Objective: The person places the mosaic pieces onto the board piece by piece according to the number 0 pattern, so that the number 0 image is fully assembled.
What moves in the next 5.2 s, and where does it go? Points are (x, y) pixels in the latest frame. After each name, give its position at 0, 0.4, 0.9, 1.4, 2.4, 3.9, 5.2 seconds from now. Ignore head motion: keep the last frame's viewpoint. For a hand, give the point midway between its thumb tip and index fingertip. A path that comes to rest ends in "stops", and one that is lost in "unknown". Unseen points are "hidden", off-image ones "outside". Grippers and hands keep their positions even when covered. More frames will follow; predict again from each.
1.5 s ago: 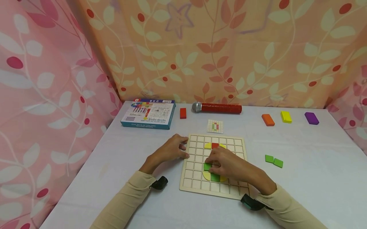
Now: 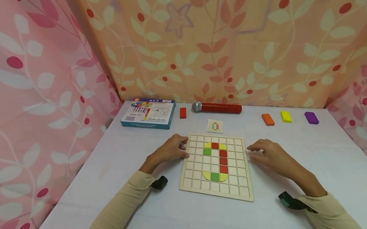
green square mosaic tile: (270, 158) (270, 158) (269, 157) (232, 154) (207, 159) stops
green square mosaic tile: (278, 163) (278, 163) (278, 163) (278, 163) (278, 163) (278, 160) (210, 165)
right hand: (247, 155) (268, 161) (266, 159) (230, 157) (205, 162) (277, 162) (208, 167)

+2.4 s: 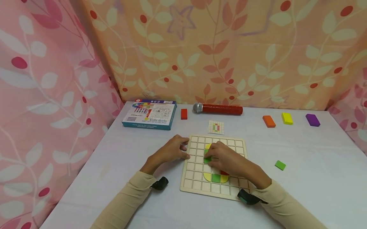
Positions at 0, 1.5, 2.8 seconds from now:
green square mosaic tile: (280, 165) (279, 162) (210, 166)
right hand: (206, 163) (278, 164) (209, 168)

